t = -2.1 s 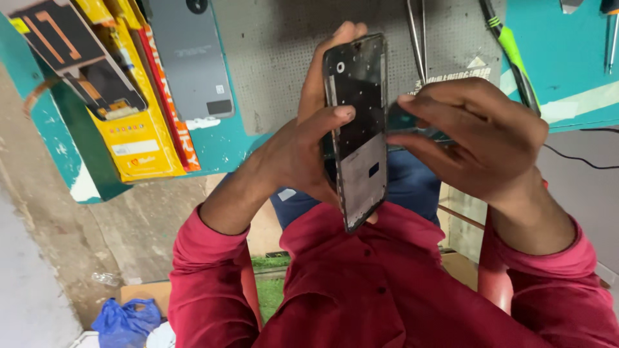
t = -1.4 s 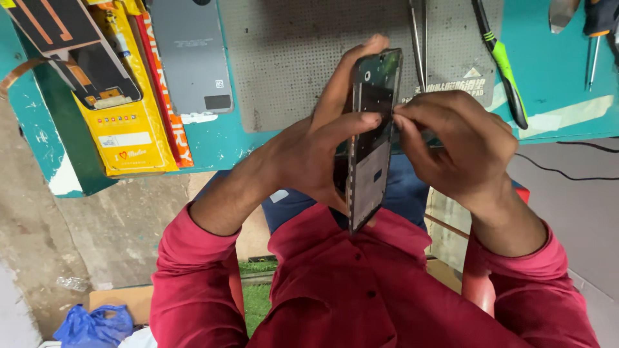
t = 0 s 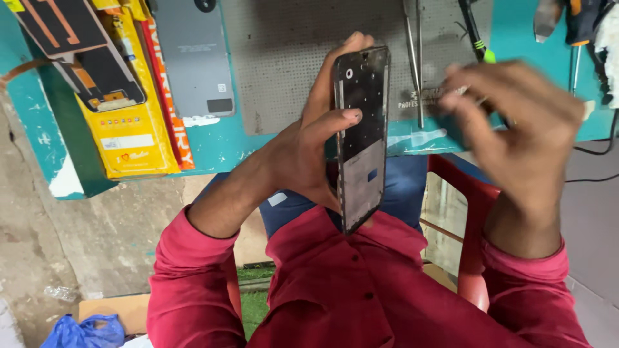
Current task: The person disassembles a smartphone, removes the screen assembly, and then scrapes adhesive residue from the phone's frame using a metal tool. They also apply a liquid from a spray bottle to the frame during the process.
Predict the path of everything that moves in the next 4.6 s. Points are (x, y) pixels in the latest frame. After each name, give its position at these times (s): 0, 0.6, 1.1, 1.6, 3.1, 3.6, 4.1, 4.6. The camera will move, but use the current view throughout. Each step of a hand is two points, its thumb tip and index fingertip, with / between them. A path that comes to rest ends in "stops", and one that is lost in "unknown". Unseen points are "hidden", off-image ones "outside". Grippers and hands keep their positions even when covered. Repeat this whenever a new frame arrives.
smartphone frame: (362, 140) (365, 138) (370, 137) (364, 136) (367, 149) (362, 149) (371, 167) (363, 181)
green and black toothbrush: (482, 50) (482, 50) (482, 50) (482, 50) (510, 95) (503, 99) (487, 111) (482, 118)
left hand: (359, 223)/(353, 119) (366, 220)/(360, 121) (366, 209)/(368, 126) (370, 220)/(366, 114) (352, 231)/(369, 114) (353, 232)/(367, 116) (360, 262)/(367, 117) (332, 263)/(351, 121)
right hand: (450, 91)/(456, 74) (392, 129)/(389, 125) (392, 127)/(387, 125) (438, 87)/(443, 78) (472, 97)/(459, 79) (454, 83)/(438, 62) (426, 97)/(427, 80) (418, 118)/(426, 107)

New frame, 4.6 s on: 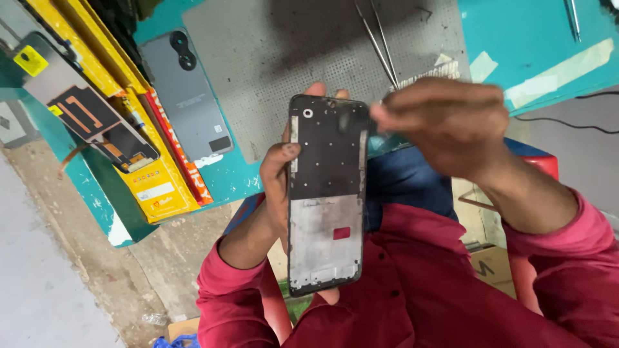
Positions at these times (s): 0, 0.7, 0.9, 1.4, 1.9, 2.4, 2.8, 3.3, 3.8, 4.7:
smartphone frame: (328, 194) (331, 192) (321, 168) (315, 156) (295, 113) (291, 105) (287, 92) (278, 80) stops
metal tweezers: (383, 54) (383, 54) (383, 54) (383, 54) (409, 47) (489, 16) (457, 53) (379, 151) (368, 148) (360, 141)
green and black toothbrush: (426, 116) (430, 93) (458, 100) (545, 23) (545, 23) hidden hidden hidden hidden hidden
left hand: (318, 273)/(295, 145) (323, 256)/(296, 115) (340, 255)/(279, 124) (343, 226)/(276, 124) (344, 179)/(278, 75) (339, 171)/(263, 68) (322, 154)/(245, 53) (313, 145)/(234, 48) stops
right hand: (382, 121)/(380, 112) (394, 94)/(384, 96) (434, 114)/(426, 104) (428, 62)/(449, 32) (419, 67)/(403, 61) (459, 36)/(455, 43) (426, 48)/(421, 45) (362, 142)/(354, 129) (356, 144)/(346, 130) (344, 143)/(334, 119)

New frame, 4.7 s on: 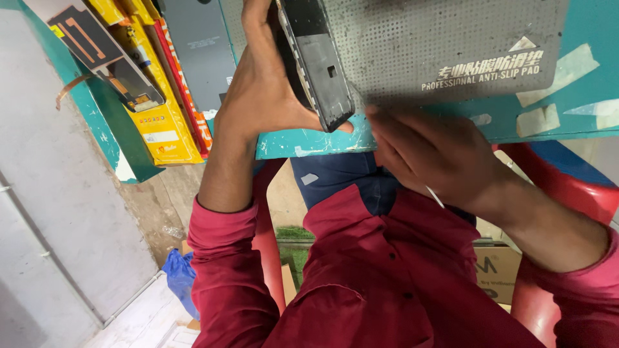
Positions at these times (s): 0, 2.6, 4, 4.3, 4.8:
smartphone frame: (313, 41) (267, 153) (274, 191) (278, 190) (309, 224)
metal tweezers: (399, 153) (430, 79) stops
left hand: (341, 127)/outside (346, 237)/(174, 84) (367, 237)/(196, 227) (370, 217)/(193, 227) (386, 270)/(232, 258)

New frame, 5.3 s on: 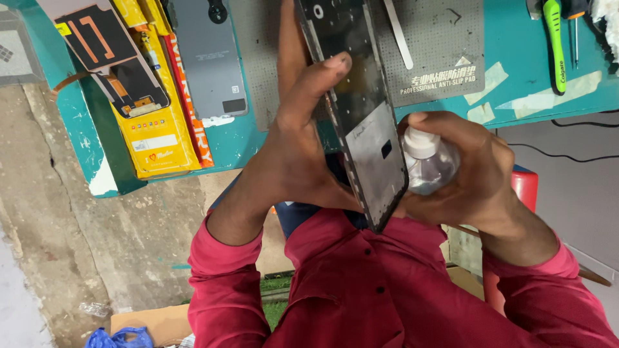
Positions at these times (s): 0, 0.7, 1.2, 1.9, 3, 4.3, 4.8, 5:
smartphone frame: (355, 111) (391, 140) (400, 158) (404, 170) (372, 142) (284, 56) (322, 61) (317, 55)
clear plastic spray bottle: (427, 164) (439, 153) (447, 141) (453, 135) (455, 149) (523, 2) hidden hidden
left hand: (376, 205)/(340, 69) (399, 238)/(385, 84) (391, 260)/(406, 110) (388, 274)/(410, 125) (373, 239)/(365, 99) (349, 157)/(221, 1) (361, 150)/(283, 3) (355, 142)/outside
right hand: (385, 189)/(426, 117) (392, 151)/(446, 95) (402, 144)/(466, 70) (405, 137)/(472, 63) (413, 151)/(482, 89) outside unknown

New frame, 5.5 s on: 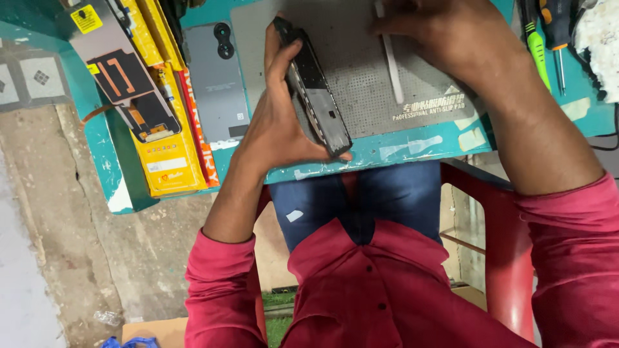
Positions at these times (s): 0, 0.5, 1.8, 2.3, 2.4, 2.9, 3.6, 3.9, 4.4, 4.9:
smartphone frame: (314, 89) (319, 93) hidden (345, 125) (347, 126) (325, 99) (318, 92) (318, 91) (317, 83) (315, 80)
metal tweezers: (390, 56) (480, 88) (435, 129) (441, 125) (441, 126) (409, 138) (405, 146) (401, 145) (390, 114) (369, 94)
left hand: (348, 159)/(288, 43) (346, 157)/(300, 50) unknown
right hand: (406, 34)/(384, 27) (455, 93)/(458, 61) (423, 118)/(408, 106) (428, 118)/(419, 108) (425, 116)/(414, 105) (393, 132)/(390, 119) (384, 140)/(380, 124) (378, 139)/(374, 123) (369, 106)/(362, 92) (349, 90)/(341, 70)

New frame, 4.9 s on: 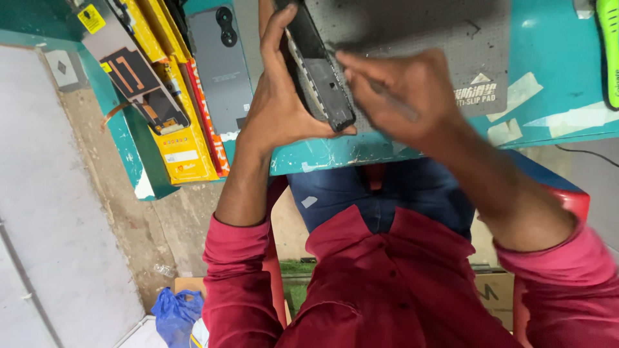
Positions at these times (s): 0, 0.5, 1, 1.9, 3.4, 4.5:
metal tweezers: (372, 83) (385, 96) (383, 84) (348, 25) (395, 137) (401, 150)
right hand: (352, 74)/(342, 50) (357, 82)/(355, 59) (356, 75)/(354, 51) (329, 17)/(323, 9) (370, 123)/(362, 98) (378, 131)/(369, 104)

